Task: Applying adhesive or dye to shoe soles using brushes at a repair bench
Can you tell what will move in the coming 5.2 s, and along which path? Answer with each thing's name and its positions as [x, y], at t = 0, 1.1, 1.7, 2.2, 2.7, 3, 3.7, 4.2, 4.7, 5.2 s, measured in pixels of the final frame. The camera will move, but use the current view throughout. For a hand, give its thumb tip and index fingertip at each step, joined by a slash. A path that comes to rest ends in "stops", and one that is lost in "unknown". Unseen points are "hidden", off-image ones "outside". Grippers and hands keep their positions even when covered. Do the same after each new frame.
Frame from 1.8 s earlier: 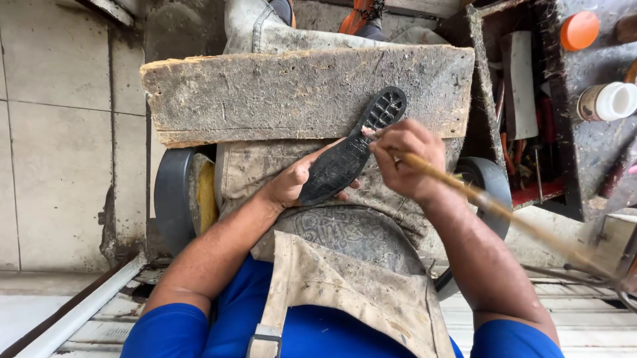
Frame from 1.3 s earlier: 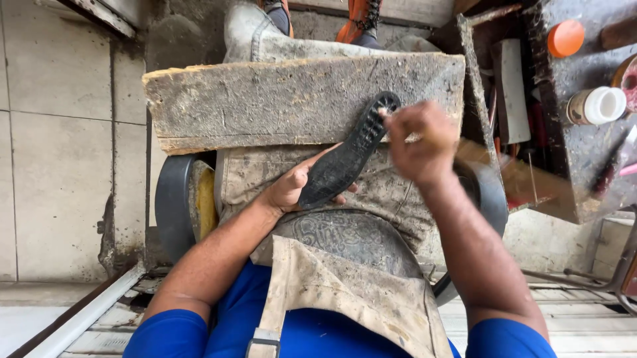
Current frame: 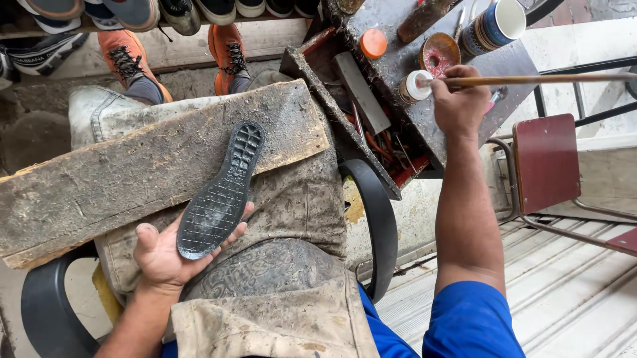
long wooden-handled brush: [527, 80] [317, 186] [311, 180] [316, 174] [295, 170] [283, 196] [303, 238] [326, 241] [335, 254] [353, 241]
left hand: [143, 232]/[225, 193] [155, 218]/[218, 195] [155, 215]/[220, 193] [157, 219]/[219, 192] [144, 211]/[220, 200] [132, 213]/[214, 198] [159, 211]/[225, 199] [155, 209]/[225, 197] [142, 215]/[219, 194] [142, 212]/[220, 188]
right hand: [435, 78]/[443, 77] [235, 209]/[247, 201] [227, 227]/[239, 213] [235, 185]/[251, 178] [209, 223]/[223, 210] [196, 251]/[207, 240] [212, 263]/[219, 261] [233, 258]/[242, 257] [234, 260]/[244, 262] [250, 248]/[260, 249]

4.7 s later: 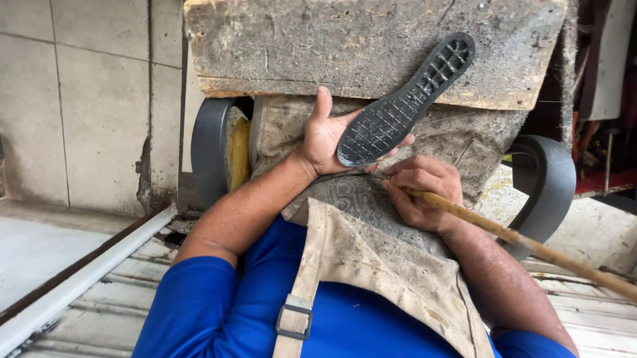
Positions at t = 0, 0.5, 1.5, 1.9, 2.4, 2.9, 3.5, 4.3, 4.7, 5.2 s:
long wooden-handled brush: [510, 236] [535, 232] [510, 201] [524, 170] [492, 188] [513, 208] [570, 132] outside outside outside
left hand: [315, 91]/[395, 104] [316, 87]/[398, 97] [327, 86]/[402, 96] [324, 91]/[395, 102] [328, 89]/[395, 102] [329, 90]/[396, 101] [364, 110]/[407, 106] [370, 121]/[407, 104] [366, 128]/[405, 113] [367, 122]/[407, 104]
right hand: [382, 180]/[391, 188] [399, 176]/[410, 183] [380, 172]/[389, 173] [411, 133]/[426, 137] [369, 172]/[382, 173] [399, 125]/[415, 127] [451, 93]/[468, 105] [508, 24]/[532, 28] [500, 18]/[520, 21] [505, 50]/[521, 52]

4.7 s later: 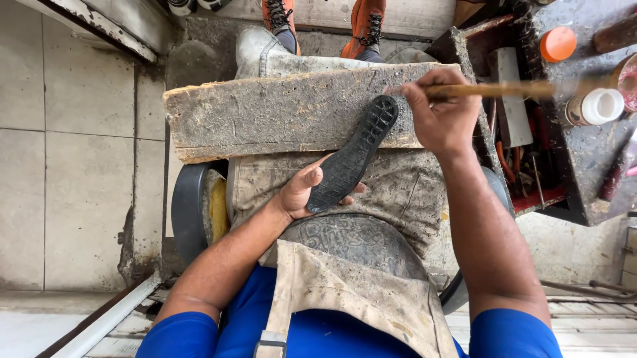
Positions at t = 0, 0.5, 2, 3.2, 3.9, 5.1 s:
black rubber shoe sole: [354, 156] [353, 156] [348, 155] [340, 157] [312, 125] outside
long wooden-handled brush: [503, 89] [515, 93] [495, 129] [381, 107] [293, 153] [483, 69]
left hand: [318, 175]/[353, 159] [319, 170]/[354, 152] [302, 161]/[346, 152] [294, 165]/[333, 147] [225, 162]/[300, 124] outside
right hand: [404, 84]/[419, 85] [416, 105]/[428, 105] [392, 127]/[404, 125] [399, 134]/[394, 138] [337, 164]/[340, 125] [404, 134]/[408, 130]

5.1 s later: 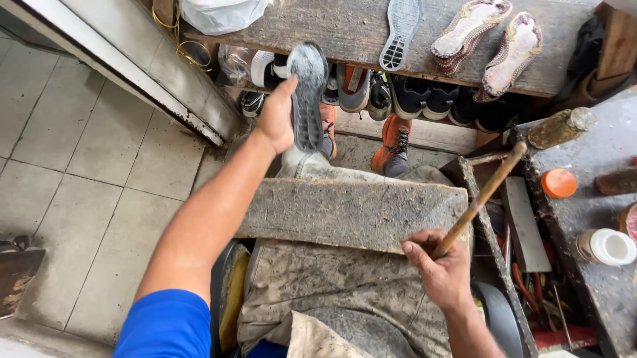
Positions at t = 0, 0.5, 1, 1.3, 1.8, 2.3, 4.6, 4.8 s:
black rubber shoe sole: [308, 94] [321, 28] [329, 17] [329, 17] hidden hidden hidden hidden
dusty black rubber shoe sole: [400, 30] [400, 30] [400, 31] [386, 59] [389, 202] [386, 206] [417, 242] [580, 332]
long wooden-handled brush: [476, 204] [524, 232] [538, 254] [543, 249] [577, 305] [622, 342] [363, 306] [363, 306]
pink-handled brush: hidden hidden hidden hidden outside outside [414, 248] [407, 252]
left hand: [296, 77]/[320, 86] [336, 3]/[320, 14] [412, 63]/[401, 25] [385, 83]/[380, 53] [360, 240]/[370, 212] [359, 241]/[360, 226] [288, 241]/[284, 229] [280, 238]/[276, 229]
right hand: [407, 247]/[412, 243] [425, 243]/[433, 242] [441, 240]/[446, 238] [470, 231]/[448, 230] [530, 252]/[504, 242] [487, 309]/[495, 310] [441, 247]/[444, 231] [545, 300]/[570, 290]

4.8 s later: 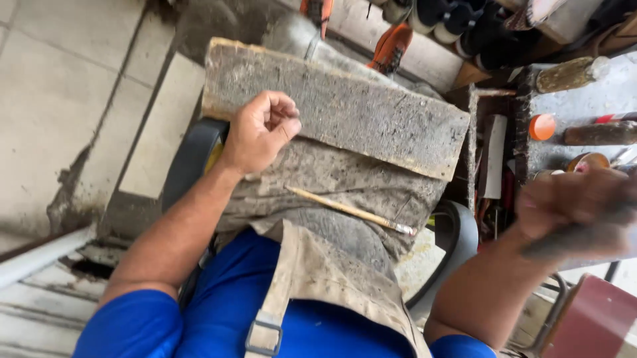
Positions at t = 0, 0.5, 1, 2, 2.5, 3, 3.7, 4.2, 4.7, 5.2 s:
dusty black rubber shoe sole: [577, 237] [393, 188] [369, 108] [367, 115] [366, 114] [368, 114] [367, 113] [359, 118] [363, 115] [363, 115]
pink-handled brush: [453, 155] [459, 160] [500, 161] [443, 125] [446, 117] [472, 88] [438, 91] [431, 123] [450, 142] [394, 157]
left hand: [298, 120]/[294, 109] [355, 164]/[380, 147] [350, 140]/[363, 89] [337, 142]/[349, 127] [335, 144]/[346, 125] [335, 145]/[347, 124] [336, 145]/[343, 127] [327, 149]/[324, 128] [327, 148]/[325, 120] [327, 151]/[325, 115]
right hand: [569, 210]/[630, 199] [415, 179]/[426, 151] [467, 178]/[479, 157] [424, 115]/[420, 125] [422, 107]/[425, 115] [436, 81]/[437, 80] [406, 95]/[411, 96] [413, 117]/[416, 119] [399, 163]/[396, 169] [355, 157]/[365, 165]

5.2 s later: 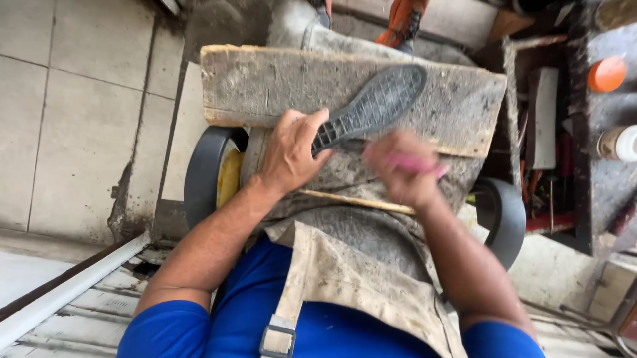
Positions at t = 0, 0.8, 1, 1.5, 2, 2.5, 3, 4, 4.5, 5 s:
dusty black rubber shoe sole: [369, 109] [337, 140] [326, 169] [354, 165] [349, 172] [347, 169] [344, 178] [344, 184] [370, 106] [424, 94]
pink-handled brush: [400, 159] [484, 185] [427, 212] [486, 139] [506, 126] [486, 167] [464, 165] [493, 166] outside hidden
left hand: [337, 154]/[328, 117] [309, 146]/[289, 73] [321, 134]/[330, 77] [358, 117]/[378, 107] [357, 123]/[377, 114] [354, 122]/[367, 115] [361, 137]/[376, 118] [360, 141]/[373, 131] [337, 88]/[355, 45] [370, 121]/[386, 82]
right hand: [366, 157]/[378, 164] [445, 180]/[452, 173] [392, 209]/[399, 202] [454, 140]/[447, 163] [456, 105]/[456, 123] [443, 154]/[442, 173] [416, 139]/[409, 151] [442, 159]/[453, 163] outside unknown

